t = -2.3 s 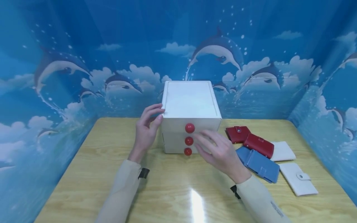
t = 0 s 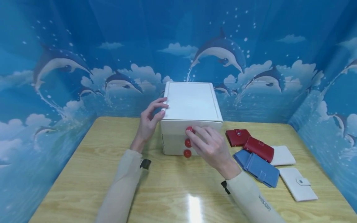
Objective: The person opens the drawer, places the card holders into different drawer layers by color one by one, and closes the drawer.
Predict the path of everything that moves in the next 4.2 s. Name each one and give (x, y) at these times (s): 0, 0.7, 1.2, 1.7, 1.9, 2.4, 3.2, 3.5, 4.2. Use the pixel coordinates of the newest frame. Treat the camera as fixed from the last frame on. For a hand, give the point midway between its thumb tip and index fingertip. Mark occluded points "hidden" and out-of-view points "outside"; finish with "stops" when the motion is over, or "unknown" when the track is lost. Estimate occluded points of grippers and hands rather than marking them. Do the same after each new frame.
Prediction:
right hand: (188, 137) (188, 139) (188, 140) (189, 140) (189, 140) (189, 142) (189, 144) stops

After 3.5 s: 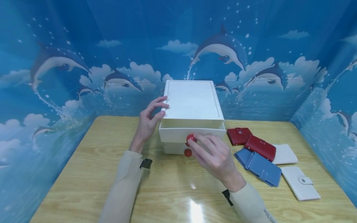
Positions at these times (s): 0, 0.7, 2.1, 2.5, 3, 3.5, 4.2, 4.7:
right hand: (190, 145) (190, 147) (190, 153) (191, 155) (192, 155) (200, 154) (226, 152) (244, 145)

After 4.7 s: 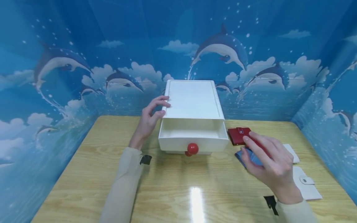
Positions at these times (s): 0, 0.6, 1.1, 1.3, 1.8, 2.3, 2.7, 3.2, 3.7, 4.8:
blue card holder: (258, 161) (258, 161) (258, 161) (258, 161) (260, 166) (259, 163) (260, 162) (262, 160) (262, 157) (257, 145)
right hand: (244, 144) (246, 146) (245, 154) (248, 161) (253, 167) (258, 167) (260, 164) (266, 163) (266, 161) (273, 156)

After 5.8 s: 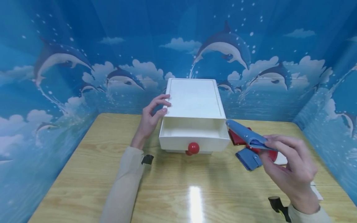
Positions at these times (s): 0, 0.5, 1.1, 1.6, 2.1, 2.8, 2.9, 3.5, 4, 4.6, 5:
blue card holder: (249, 136) (234, 134) (216, 132) (211, 126) (208, 126) (202, 128) stops
right hand: (267, 147) (252, 146) (230, 141) (220, 134) (213, 128) (217, 130) (219, 130) (233, 134) (249, 137) (245, 145) (241, 153)

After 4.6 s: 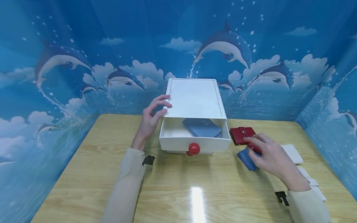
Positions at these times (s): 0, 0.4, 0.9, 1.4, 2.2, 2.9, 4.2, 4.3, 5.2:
blue card holder: (248, 160) (248, 160) (244, 159) (245, 157) (254, 149) (253, 139) (257, 131) (256, 132) (242, 137)
right hand: (246, 145) (242, 154) (241, 159) (240, 158) (252, 149) (263, 145) (275, 143) (275, 144) (260, 155)

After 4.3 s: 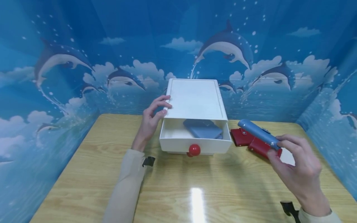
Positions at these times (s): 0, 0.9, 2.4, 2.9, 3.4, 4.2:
blue card holder: (259, 134) (247, 139) (206, 131) (202, 127) stops
right hand: (277, 146) (262, 157) (222, 142) (214, 134) (212, 136) (208, 154)

